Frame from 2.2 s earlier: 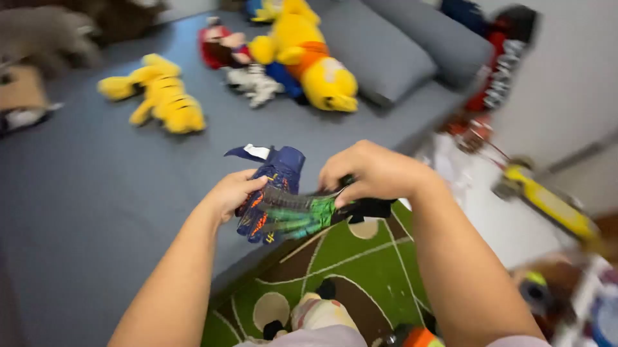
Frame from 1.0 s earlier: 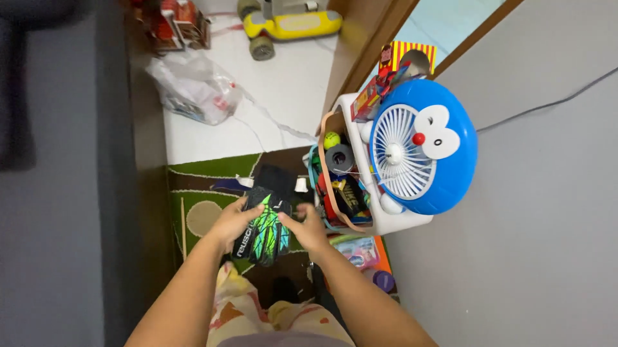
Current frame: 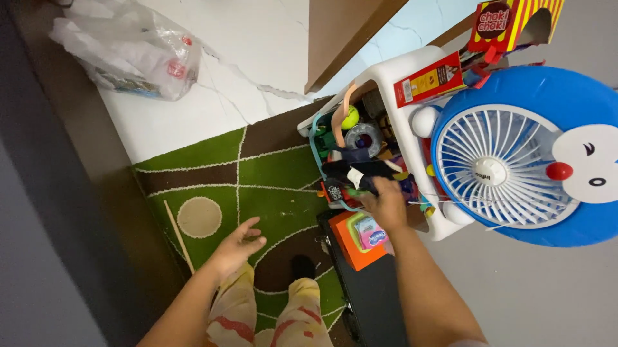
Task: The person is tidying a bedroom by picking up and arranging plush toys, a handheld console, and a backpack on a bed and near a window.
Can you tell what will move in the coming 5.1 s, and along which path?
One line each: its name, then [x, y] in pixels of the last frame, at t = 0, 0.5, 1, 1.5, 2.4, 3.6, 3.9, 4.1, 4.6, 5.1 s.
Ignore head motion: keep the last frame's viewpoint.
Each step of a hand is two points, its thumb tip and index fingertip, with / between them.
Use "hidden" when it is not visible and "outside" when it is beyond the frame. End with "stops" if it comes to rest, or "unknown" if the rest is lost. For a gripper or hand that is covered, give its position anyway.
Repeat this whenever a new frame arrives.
goalkeeper gloves: [359, 175] [294, 193] [268, 212] [255, 216] [262, 214] [275, 216] [281, 211] [304, 205] [382, 186] [389, 189]
black and gold Nike shin guard: [375, 187] [372, 185] [379, 183] [370, 188] [378, 184] [401, 188] [393, 182] [396, 195] hidden hidden
left hand: [265, 236]/[256, 221] [298, 198]/[288, 187] [274, 217]/[266, 206] [258, 224]/[251, 213] [264, 223]/[259, 213] [277, 223]/[271, 210] [285, 219]/[280, 210] [307, 207]/[293, 196] [382, 177]/[376, 159] [384, 180]/[385, 183]
right hand: [361, 197]/[367, 186] [369, 179]/[375, 174] [390, 182]/[392, 192] [379, 166]/[393, 158] [396, 184]/[404, 186] [380, 198]/[388, 204] [383, 201]/[393, 194] [364, 179]/[367, 176] [377, 189]/[397, 188] [379, 210]/[395, 197]

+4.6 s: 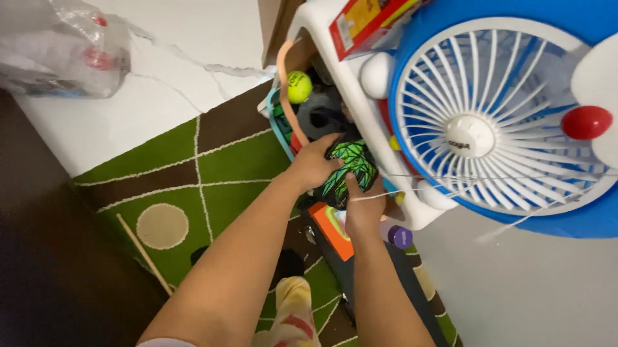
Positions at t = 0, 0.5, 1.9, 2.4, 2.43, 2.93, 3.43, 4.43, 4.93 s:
left hand: [343, 158]/[336, 136] [352, 161]/[355, 163] outside outside outside outside outside outside unknown
right hand: [341, 174]/[369, 169] [350, 199]/[368, 179] outside outside outside outside outside outside unknown

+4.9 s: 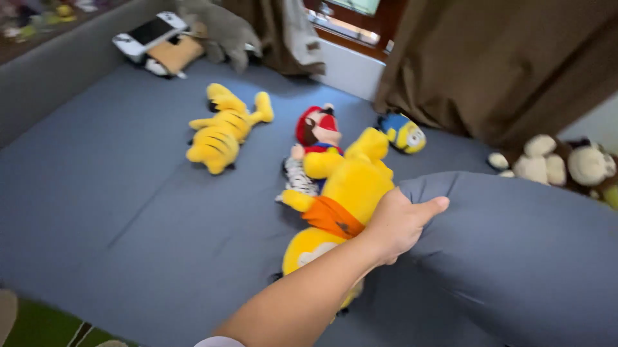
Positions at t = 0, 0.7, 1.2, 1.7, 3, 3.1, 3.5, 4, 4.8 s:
gray rectangular pillow: [512, 255] [68, 46] [62, 128] [58, 136] [85, 136] stops
left hand: [444, 196]/[412, 193] outside outside outside [36, 159]/[17, 148] [35, 160]/[12, 147] [37, 165]/[22, 164] [269, 333]/[277, 304] [272, 337]/[268, 306]

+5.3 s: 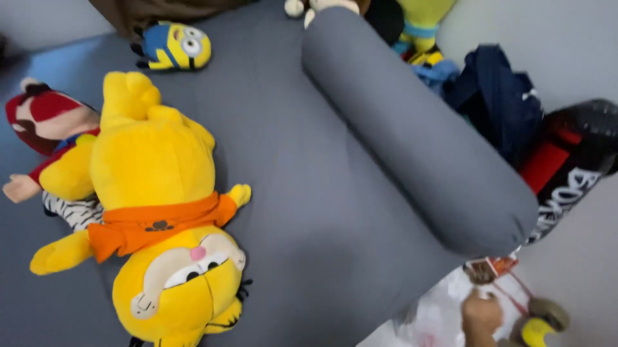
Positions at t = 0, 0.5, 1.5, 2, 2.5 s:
long gray bolster: [415, 135] [418, 143] [299, 185] [290, 171] [185, 110]
right hand: [479, 288]/[490, 293] [469, 159]/[490, 174] [363, 204]/[362, 200] [364, 236]/[349, 218] [295, 291]/[247, 196]

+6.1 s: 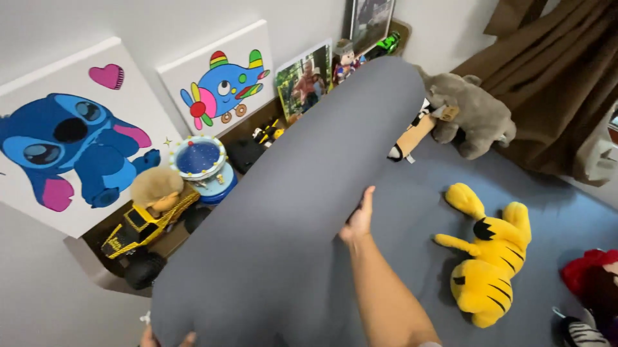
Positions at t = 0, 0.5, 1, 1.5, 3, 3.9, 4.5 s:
long gray bolster: [285, 202] [277, 204] [294, 139] stops
right hand: [372, 181]/[345, 180] [354, 187]/[327, 194] [418, 245]/[400, 251] outside unknown

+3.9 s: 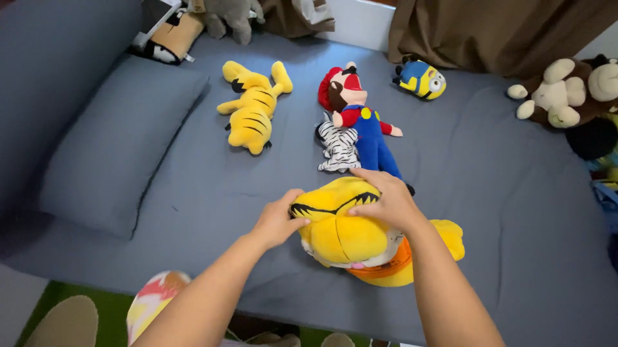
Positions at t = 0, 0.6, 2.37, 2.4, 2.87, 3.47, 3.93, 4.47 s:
large Garfield plush in orange shirt: [367, 236] [350, 164] [195, 18] [196, 20] [196, 27] stops
white handheld console: [154, 19] [154, 19] hidden hidden [144, 57] [148, 56] [155, 62] [221, 149]
left hand: [310, 222]/[305, 194] [305, 117]/[297, 86] outside outside [141, 57]/[140, 61] [155, 51]/[156, 51] [172, 76]/[163, 74] [201, 170]/[208, 154]
right hand: [349, 213]/[350, 172] [362, 93]/[381, 58] unknown

